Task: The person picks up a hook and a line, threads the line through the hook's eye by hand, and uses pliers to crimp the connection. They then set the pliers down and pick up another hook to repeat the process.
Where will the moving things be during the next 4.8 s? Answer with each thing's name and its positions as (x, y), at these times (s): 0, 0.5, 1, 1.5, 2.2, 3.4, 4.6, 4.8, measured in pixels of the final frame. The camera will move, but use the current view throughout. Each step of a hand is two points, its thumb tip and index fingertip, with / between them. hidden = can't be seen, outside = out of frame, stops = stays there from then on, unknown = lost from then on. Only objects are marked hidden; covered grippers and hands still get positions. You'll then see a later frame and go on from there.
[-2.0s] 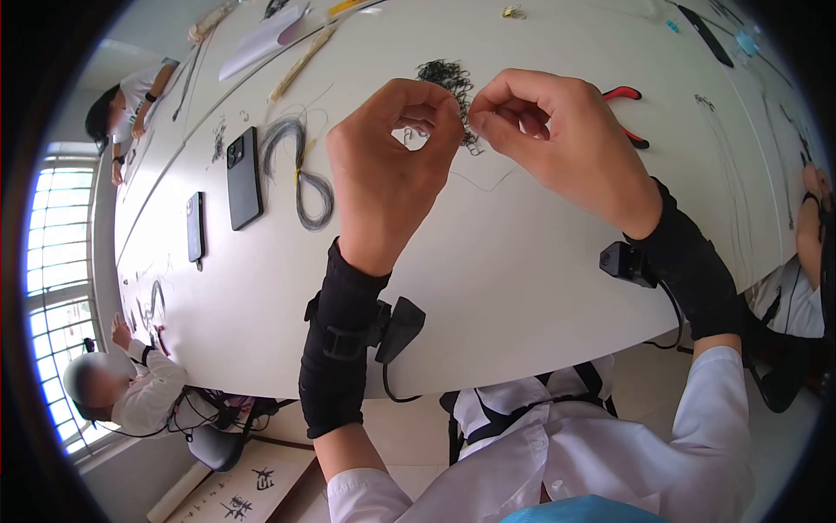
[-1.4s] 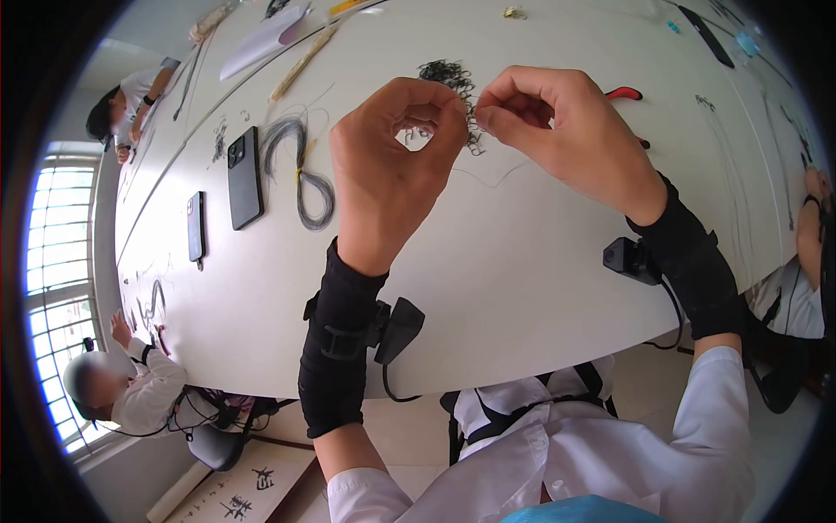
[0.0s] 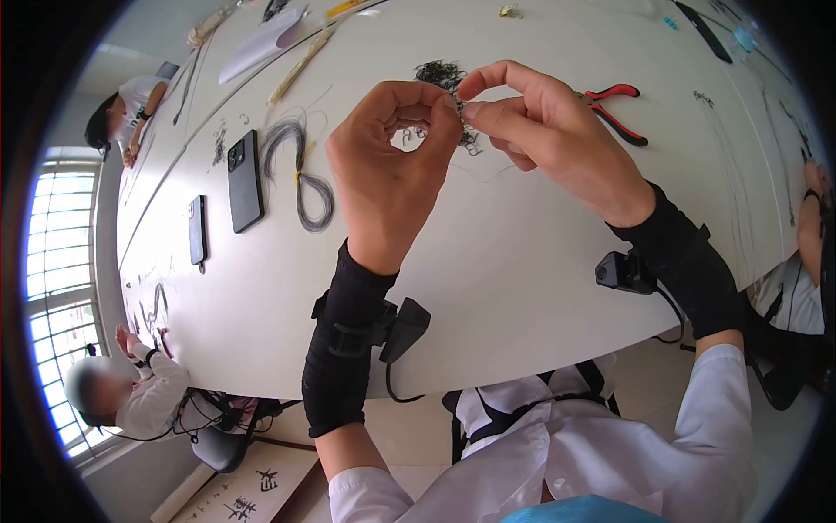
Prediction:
red-handled pliers: (602, 106) (602, 106) (602, 106) (602, 106) (602, 106) (602, 106) (503, 104) (514, 112)
thin strand of fishing line: (494, 174) (498, 173) (495, 175) (463, 188) (451, 112) (537, 183) (523, 194) (515, 192)
left hand: (449, 106)/(441, 100) (465, 107)/(458, 100) (455, 120)/(451, 112) (427, 98)/(441, 100) (423, 97)/(443, 100) (427, 85)/(443, 97) (444, 91)/(459, 102) (444, 92)/(460, 102)
right hand: (470, 108)/(462, 111) (480, 100)/(477, 108) (477, 109)/(473, 115) (454, 161)/(448, 160) (472, 106)/(458, 130) (484, 139)/(482, 153) (511, 120)/(520, 100) (505, 126)/(525, 105)

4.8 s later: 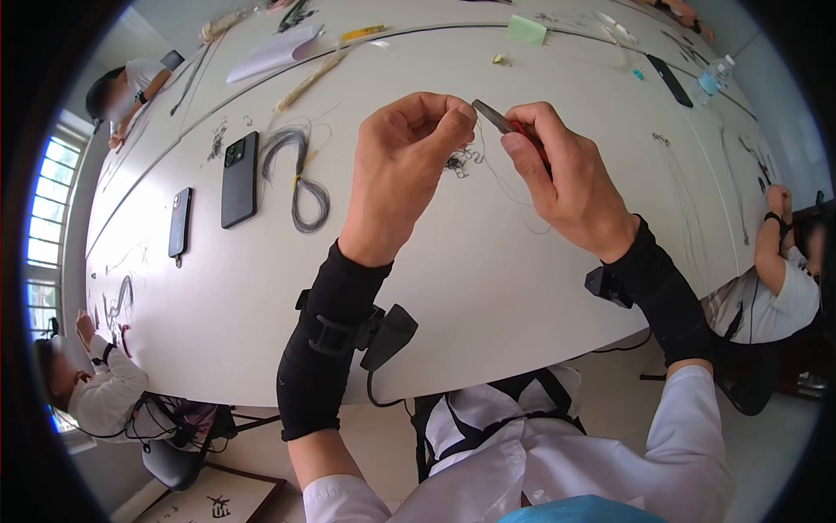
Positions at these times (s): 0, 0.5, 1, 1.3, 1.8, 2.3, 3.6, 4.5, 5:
red-handled pliers: (515, 129) (679, 57) (611, 137) (529, 154) (554, 129) (606, 107) (520, 158) (520, 124) (520, 129)
small black fishing hook: hidden hidden (480, 116) (483, 117) hidden hidden (480, 120) (498, 136) (498, 135)
thin strand of fishing line: (507, 192) (568, 74) (538, 145) (506, 166) (501, 116) (532, 85) (519, 117) hidden hidden
left hand: (464, 110)/(471, 122) (474, 126)/(476, 142) (470, 119)/(471, 129) (479, 123)/(475, 127) (469, 121)/(473, 132) (466, 131)/(470, 138) (470, 125)/(473, 129) (483, 132)/(495, 133) (475, 143)/(498, 122)
right hand: (504, 142)/(518, 130) (676, 65)/(667, 73) (619, 118)/(600, 141) (527, 132)/(512, 168) (554, 103)/(538, 142) (612, 82)/(587, 104) (516, 134)/(505, 173) (517, 131)/(495, 128) (523, 132)/(507, 152)

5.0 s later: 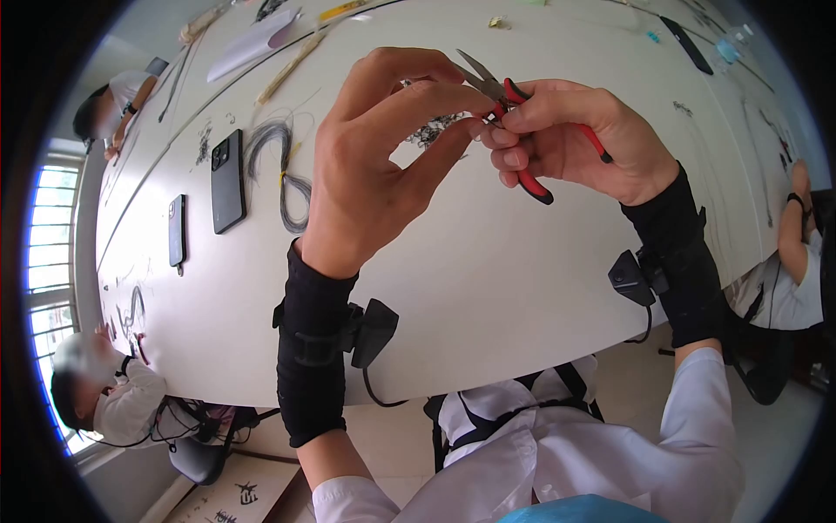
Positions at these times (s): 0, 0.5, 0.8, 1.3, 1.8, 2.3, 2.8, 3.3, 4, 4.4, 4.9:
red-handled pliers: (515, 107) (504, 115) (494, 98) (469, 99) (469, 100) (467, 102) (512, 76) (511, 78) (507, 84) (494, 96) (497, 95)
small black fishing hook: (489, 116) (467, 101) (423, 75) (432, 77) (430, 77) (427, 81) (478, 106) (479, 106) (476, 112) (471, 103) (474, 102)
thin strand of fishing line: hidden hidden (483, 134) hidden hidden hidden (501, 135) (501, 135) (483, 139) hidden hidden
left hand: (461, 126)/(486, 99) (450, 114)/(450, 99) (416, 89)/(410, 83) (426, 86)/(421, 89) (424, 86)/(422, 89) (419, 89)/(420, 93) (460, 114)/(471, 125) (462, 112)/(471, 128) (463, 123)/(473, 133) (455, 107)/(467, 109) (459, 108)/(471, 110)
right hand: (520, 110)/(501, 137) (499, 96)/(488, 137) (503, 116)/(508, 124) (471, 119)/(484, 115) (470, 123)/(486, 121) (469, 124)/(476, 120) (494, 101)/(484, 81) (495, 101)/(486, 81) (490, 108)/(483, 89) (479, 118)/(470, 108) (487, 114)/(469, 104)

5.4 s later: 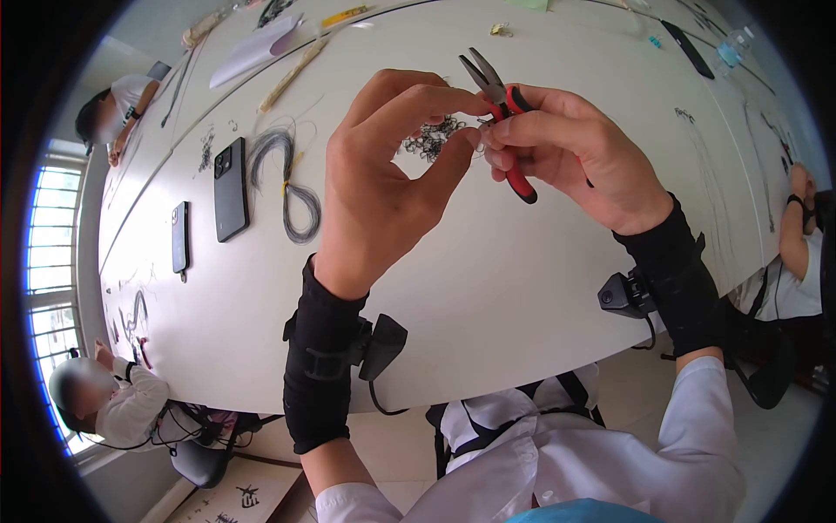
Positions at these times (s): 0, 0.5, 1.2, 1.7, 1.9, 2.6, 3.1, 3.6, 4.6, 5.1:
red-handled pliers: (507, 110) (508, 111) (522, 113) (514, 141) (514, 138) (513, 109) (526, 90) (509, 111) (525, 87) (523, 90)
small black fishing hook: (486, 123) (495, 134) (472, 122) (452, 113) (449, 114) (492, 135) (484, 107) (481, 112) (492, 119) (488, 118)
thin strand of fishing line: hidden hidden (495, 149) (476, 144) (477, 145) (488, 160) (499, 144) stops
left hand: (461, 135)/(477, 109) (481, 150)/(485, 129) (455, 132)/(453, 119) (438, 124)/(435, 111) (435, 126)/(429, 112) (474, 144)/(475, 129) (477, 125)/(478, 126) (476, 120)/(482, 122) (486, 132)/(488, 139) (473, 122)/(481, 144)
right hand: (508, 125)/(478, 119) (514, 130)/(478, 105) (520, 104)/(502, 118) (510, 129)/(504, 161) (509, 130)/(510, 160) (497, 138)/(482, 111) (506, 119)/(500, 70) (496, 129)/(492, 82) (503, 114)/(492, 71) (502, 114)/(493, 74)

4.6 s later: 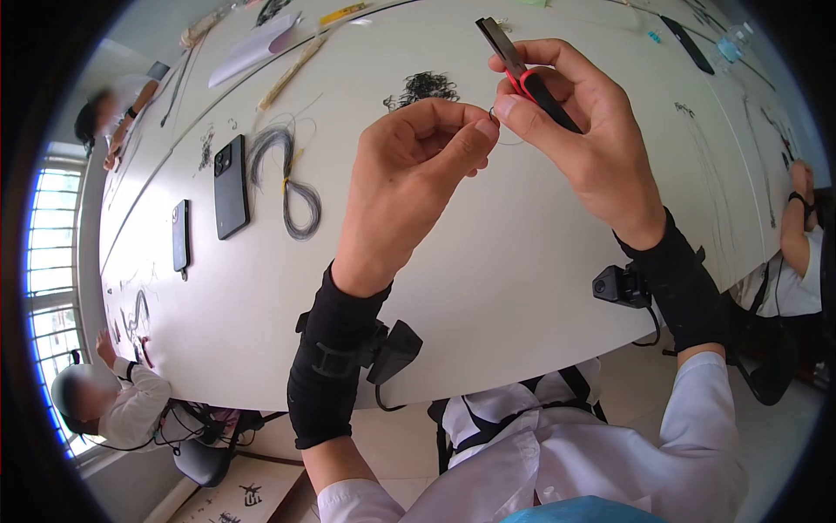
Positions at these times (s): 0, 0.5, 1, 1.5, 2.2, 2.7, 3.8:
red-handled pliers: (525, 81) (523, 85) (494, 103) (487, 109) (505, 84) (517, 91) (518, 108)
small black fishing hook: (492, 114) (488, 113) (449, 89) (445, 91) (455, 95) (493, 118) (457, 106)
thin strand of fishing line: (509, 143) (504, 143) (491, 144) (486, 144) (495, 145) hidden (497, 144)
left hand: (486, 126)/(488, 133) (474, 117)/(482, 139) (436, 101)/(448, 115) (436, 103)/(449, 114) (441, 105)/(456, 122) (481, 121)/(492, 143) (445, 117)/(441, 105)
right hand: (503, 108)/(492, 66) (503, 108)/(493, 69) (503, 121)/(500, 119) (490, 126)/(494, 125) (498, 105)/(493, 95) (506, 112)/(487, 89) (526, 120)/(514, 127)

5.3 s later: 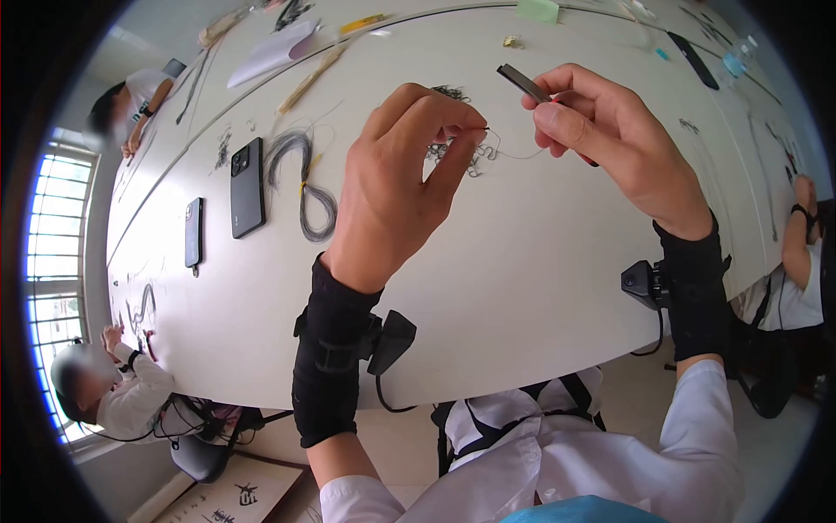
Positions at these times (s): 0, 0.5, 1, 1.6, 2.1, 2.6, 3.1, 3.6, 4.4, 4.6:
red-handled pliers: (542, 99) (531, 117) (531, 118) (545, 101) (537, 215) (542, 228) stops
small black fishing hook: (487, 128) (505, 145) (508, 152) (472, 150) (448, 127) (474, 165) (427, 138) (688, 200) (709, 137) (709, 137)
thin strand of fishing line: (517, 157) (507, 166) (509, 170) (515, 144) (561, 141) (605, 137) (690, 185) (703, 262) (730, 218) (730, 218)
left hand: (469, 140)/(470, 127) (487, 149)/(490, 134) (489, 161)/(500, 138) (454, 143)/(460, 127) (463, 133)/(462, 124) (493, 167)/(495, 159) (438, 121)/(433, 122) (712, 206)/(711, 202) (645, 189)/(652, 177) (547, 190)/(552, 182)
right hand: (533, 121)/(528, 114) (521, 144)/(505, 112) (522, 147)/(504, 111) (552, 96)/(527, 102) (549, 227)/(543, 204) (532, 214)/(528, 195) (809, 273)/(791, 279) (769, 284)/(767, 260) (790, 262)/(783, 265) (783, 214)/(778, 213)

